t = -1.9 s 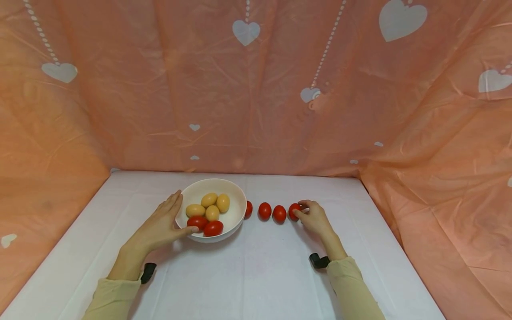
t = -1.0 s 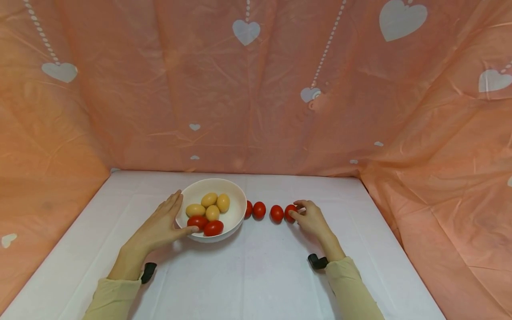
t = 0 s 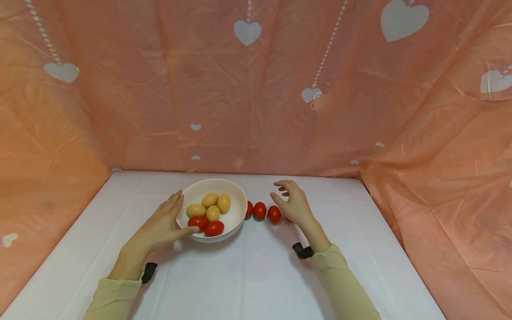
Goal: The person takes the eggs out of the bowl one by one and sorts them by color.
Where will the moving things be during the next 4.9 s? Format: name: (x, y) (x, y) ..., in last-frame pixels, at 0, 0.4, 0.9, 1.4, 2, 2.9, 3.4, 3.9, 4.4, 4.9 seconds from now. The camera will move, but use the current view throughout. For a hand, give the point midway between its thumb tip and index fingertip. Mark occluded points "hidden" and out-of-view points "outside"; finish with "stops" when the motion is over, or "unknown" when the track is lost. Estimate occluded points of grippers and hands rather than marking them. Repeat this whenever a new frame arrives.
red egg: (214, 228) (214, 228) (214, 228) (214, 228) (210, 229) (211, 226) (214, 212) (231, 196) (258, 190) (287, 192)
right hand: (269, 190) (243, 195) (221, 210) (209, 224) (204, 230) (204, 226) (208, 211) (226, 195) (253, 187) (283, 187)

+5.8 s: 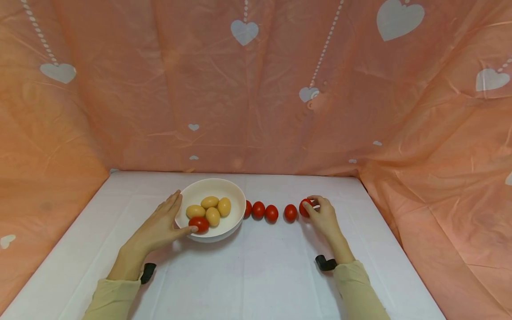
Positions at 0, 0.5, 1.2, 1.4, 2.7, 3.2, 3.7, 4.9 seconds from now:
right hand: (303, 202) (301, 208) (300, 207) (300, 206) (253, 198) (225, 202) (208, 212) (195, 228)

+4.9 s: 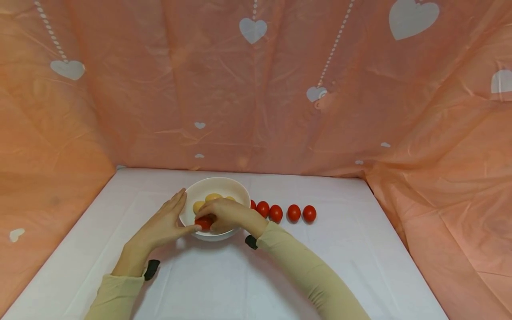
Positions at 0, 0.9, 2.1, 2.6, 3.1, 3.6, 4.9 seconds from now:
red egg: (204, 222) (206, 217) (244, 194) (271, 195) (302, 196) (324, 202) (321, 214)
right hand: (200, 226) (203, 219) (240, 196) (268, 197) (299, 198) (320, 203) (317, 214)

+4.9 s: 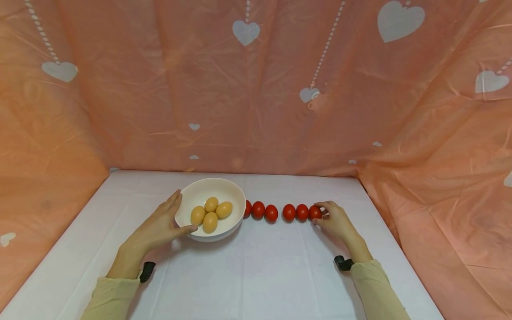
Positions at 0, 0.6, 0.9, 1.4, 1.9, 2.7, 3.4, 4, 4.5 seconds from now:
right hand: (311, 213) (311, 211) (305, 201) (272, 191) (240, 193) (208, 201) (204, 204) (204, 204) (203, 199)

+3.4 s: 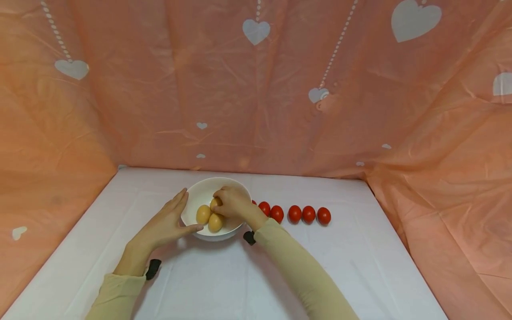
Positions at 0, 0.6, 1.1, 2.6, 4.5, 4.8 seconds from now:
yellow egg: (216, 204) (215, 203) (215, 198) (255, 208) (254, 241) (254, 241)
right hand: (210, 203) (210, 203) (209, 198) (251, 207) (248, 242) (249, 242)

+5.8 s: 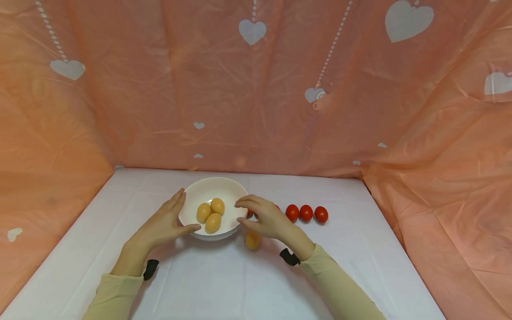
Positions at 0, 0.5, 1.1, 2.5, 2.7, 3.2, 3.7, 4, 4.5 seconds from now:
yellow egg: (218, 206) (218, 206) (217, 206) (218, 206) (218, 206) (224, 198) (241, 195) (254, 200) (265, 218)
right hand: (234, 215) (220, 205) (214, 204) (214, 207) (214, 206) (219, 200) (237, 196) (250, 202) (261, 220)

